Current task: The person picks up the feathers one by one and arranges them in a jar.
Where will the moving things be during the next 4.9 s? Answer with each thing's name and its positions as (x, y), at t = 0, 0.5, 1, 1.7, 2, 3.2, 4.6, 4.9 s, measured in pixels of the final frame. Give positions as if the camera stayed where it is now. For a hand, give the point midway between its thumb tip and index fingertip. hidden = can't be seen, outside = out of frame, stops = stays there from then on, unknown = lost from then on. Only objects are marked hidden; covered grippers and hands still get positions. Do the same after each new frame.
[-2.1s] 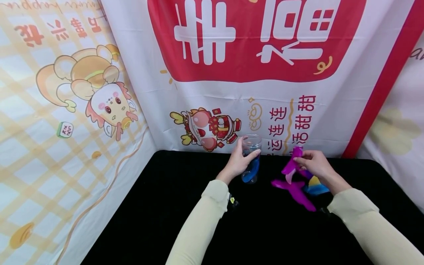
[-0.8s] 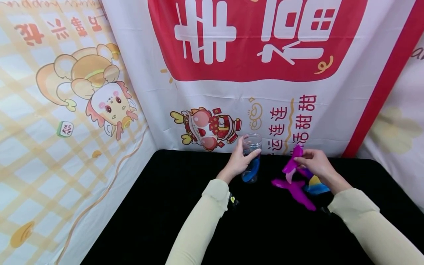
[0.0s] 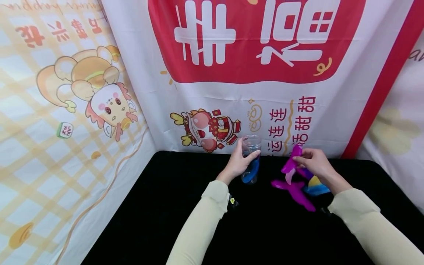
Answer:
magenta feather: (292, 160) (291, 159) (290, 156) (288, 154) (288, 152) (287, 148) stops
right hand: (290, 158) (288, 156) (287, 154) (285, 151) (285, 149) (284, 145) stops

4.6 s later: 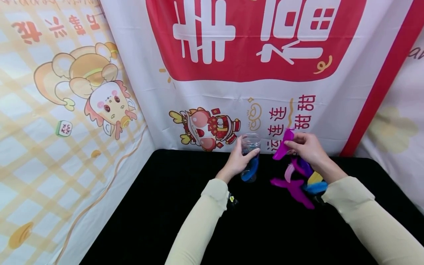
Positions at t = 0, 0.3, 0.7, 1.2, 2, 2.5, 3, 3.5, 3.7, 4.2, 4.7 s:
magenta feather: (284, 145) (284, 144) (283, 143) (284, 143) (281, 141) (279, 138) (277, 136) (275, 134) (276, 133) (275, 131) (274, 130)
right hand: (282, 143) (281, 142) (281, 141) (281, 140) (279, 139) (276, 136) (275, 134) (273, 132) (273, 131) (272, 129) (271, 128)

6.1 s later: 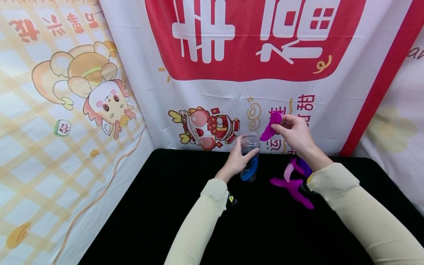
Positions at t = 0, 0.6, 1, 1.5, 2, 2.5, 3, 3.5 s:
magenta feather: (271, 127) (269, 126) (268, 126) (265, 126) (265, 125) (264, 125) stops
right hand: (268, 124) (266, 123) (265, 123) (262, 123) stops

